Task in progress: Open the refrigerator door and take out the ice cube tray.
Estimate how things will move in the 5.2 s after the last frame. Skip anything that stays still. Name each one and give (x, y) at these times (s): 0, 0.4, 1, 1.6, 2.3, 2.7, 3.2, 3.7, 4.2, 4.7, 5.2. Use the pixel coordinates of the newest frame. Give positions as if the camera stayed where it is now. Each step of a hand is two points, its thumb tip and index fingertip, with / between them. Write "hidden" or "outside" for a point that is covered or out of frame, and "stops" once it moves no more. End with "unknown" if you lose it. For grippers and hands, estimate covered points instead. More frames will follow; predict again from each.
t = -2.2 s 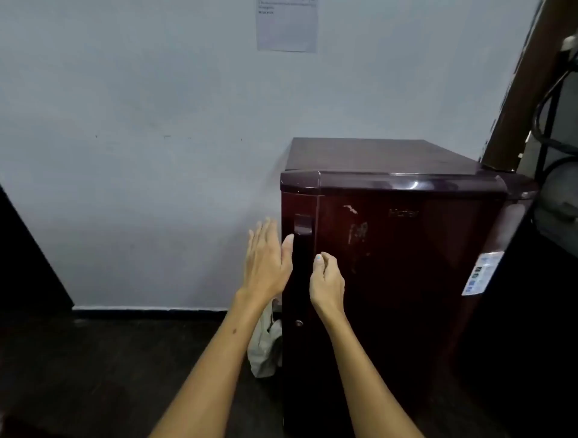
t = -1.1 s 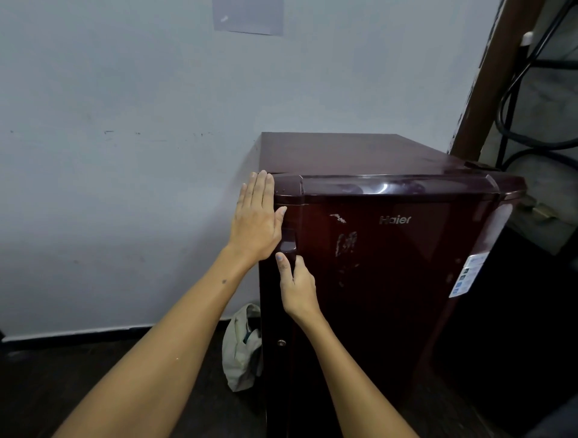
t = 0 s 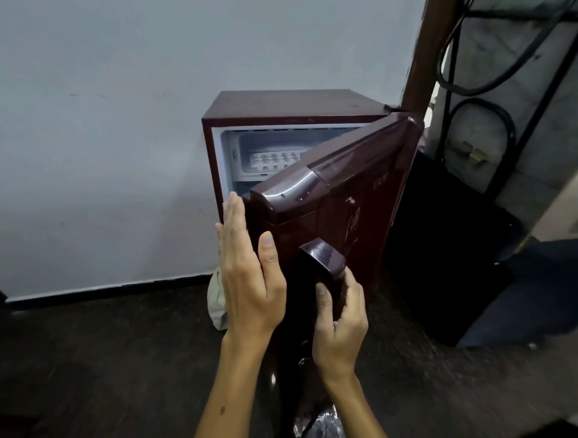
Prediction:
maroon refrigerator door: (334, 262) (372, 280) (447, 295) (453, 289) (456, 277) stops
white ice cube tray: (275, 161) (275, 161) (275, 161) (275, 161) (275, 161) (275, 161) (275, 161) (275, 161) (287, 158) (325, 204) (500, 300)
left hand: (263, 231)/(237, 196) (318, 257)/(302, 225) (419, 252)/(409, 221) (480, 276)/(473, 238) (516, 274)/(508, 235) (386, 222)/(370, 210) (262, 169)/(257, 171) (258, 151)/(250, 152) (251, 150)/(250, 150) (279, 196)/(270, 194) (414, 263)/(400, 254)
right hand: (325, 282)/(340, 262) (464, 324)/(480, 304) (432, 289)/(467, 248) (504, 297)/(559, 270) (544, 287)/outside (494, 233)/(535, 234) (324, 156)/(336, 158) (311, 150)/(316, 151) (316, 158)/(315, 153) (368, 213)/(374, 197) outside

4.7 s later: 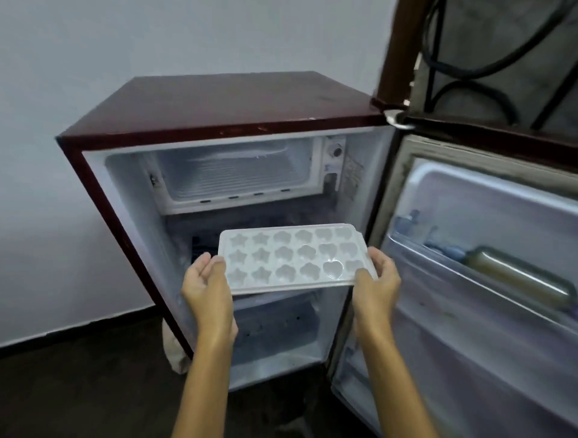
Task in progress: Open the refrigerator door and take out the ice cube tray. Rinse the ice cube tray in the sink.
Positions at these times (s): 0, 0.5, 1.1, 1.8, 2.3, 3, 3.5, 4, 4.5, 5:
white ice cube tray: (295, 258) outside hidden hidden hidden hidden hidden hidden hidden hidden
left hand: (220, 258)/(207, 251) (473, 430)/(439, 394) unknown
right hand: (361, 272)/(368, 246) outside unknown

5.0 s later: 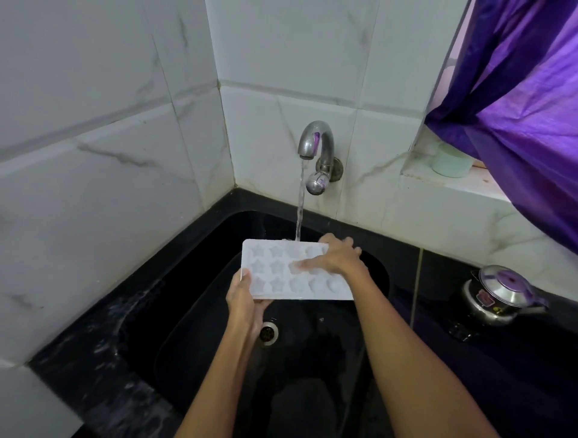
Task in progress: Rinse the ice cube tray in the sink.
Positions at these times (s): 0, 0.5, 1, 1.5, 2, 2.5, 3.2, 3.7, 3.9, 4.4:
white ice cube tray: (303, 270) (301, 292) (323, 267) (303, 264) (294, 261) (303, 266) (295, 282) (311, 284) (311, 281) (329, 278)
left hand: (246, 272)/(255, 263) (261, 295)/(272, 292) (276, 261)/(290, 260) (248, 257)/(265, 257) (243, 255)/(259, 253) (248, 257)/(265, 257) (243, 275)/(264, 284) (254, 287)/(257, 285) (255, 278)/(258, 278) (269, 264)/(284, 267)
right hand: (294, 265)/(318, 242) (330, 293)/(330, 294) (295, 257)/(301, 244) (317, 248)/(342, 236) (300, 248)/(323, 233) (313, 251)/(331, 237) (324, 291)/(329, 275) (342, 270)/(373, 282) (355, 282)/(371, 278) (390, 286)/(396, 279)

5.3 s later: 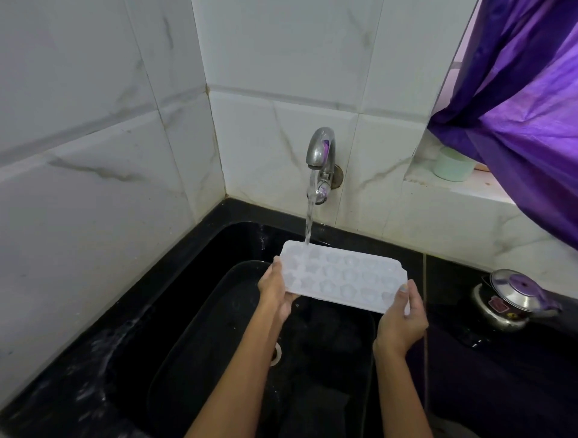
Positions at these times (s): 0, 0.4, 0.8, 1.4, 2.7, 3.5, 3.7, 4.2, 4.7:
white ice cube tray: (343, 276) (320, 276) (293, 285) (253, 281) (311, 258) (304, 283) (302, 307) (311, 344) (311, 353)
left hand: (281, 258)/(291, 261) (260, 263)/(269, 264) (229, 278)/(240, 278) (187, 282)/(202, 281) (256, 253)/(266, 252) (235, 281)/(248, 278) (230, 303)/(244, 300) (224, 335)/(259, 331) (219, 351)/(250, 350)
right hand: (406, 288)/(413, 282) (384, 283)/(389, 275) (359, 286)/(361, 274) (315, 267)/(317, 258) (314, 179)/(317, 192) (367, 247)/(353, 267) (375, 279)/(350, 293) (393, 313)/(369, 328) (402, 331)/(366, 307)

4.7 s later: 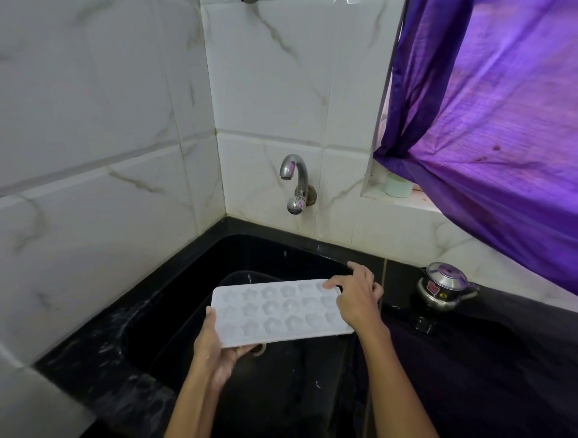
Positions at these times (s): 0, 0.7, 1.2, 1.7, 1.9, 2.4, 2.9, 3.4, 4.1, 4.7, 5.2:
right hand: (350, 296)/(324, 280) (343, 311)/(319, 300) (334, 321)/(320, 304) (338, 323)/(319, 305) (333, 323)/(322, 301) (332, 311)/(308, 305) (329, 312)/(307, 304) (332, 312)/(305, 302) (320, 311)/(285, 296) stops

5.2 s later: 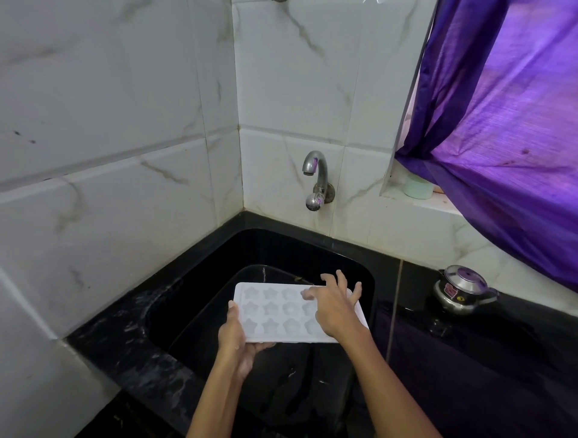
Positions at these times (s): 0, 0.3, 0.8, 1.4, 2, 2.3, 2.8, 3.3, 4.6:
white ice cube tray: (300, 312) (301, 313) (305, 313) (306, 314) (309, 312) (310, 315) (308, 317) (308, 317) (280, 305)
left hand: (234, 300)/(256, 306) (235, 300)/(258, 306) (238, 299)/(261, 304) (238, 299)/(262, 305) (241, 299)/(263, 305) (242, 300)/(263, 305) (239, 302)/(261, 308) (238, 302)/(263, 309) (211, 296)/(234, 300)
right hand: (334, 310)/(302, 290) (335, 311)/(303, 293) (322, 312)/(290, 288) (323, 309)/(292, 294) (307, 304)/(280, 284) (300, 306)/(274, 293) (297, 303)/(275, 290) (273, 303)/(255, 293) (352, 311)/(321, 294)

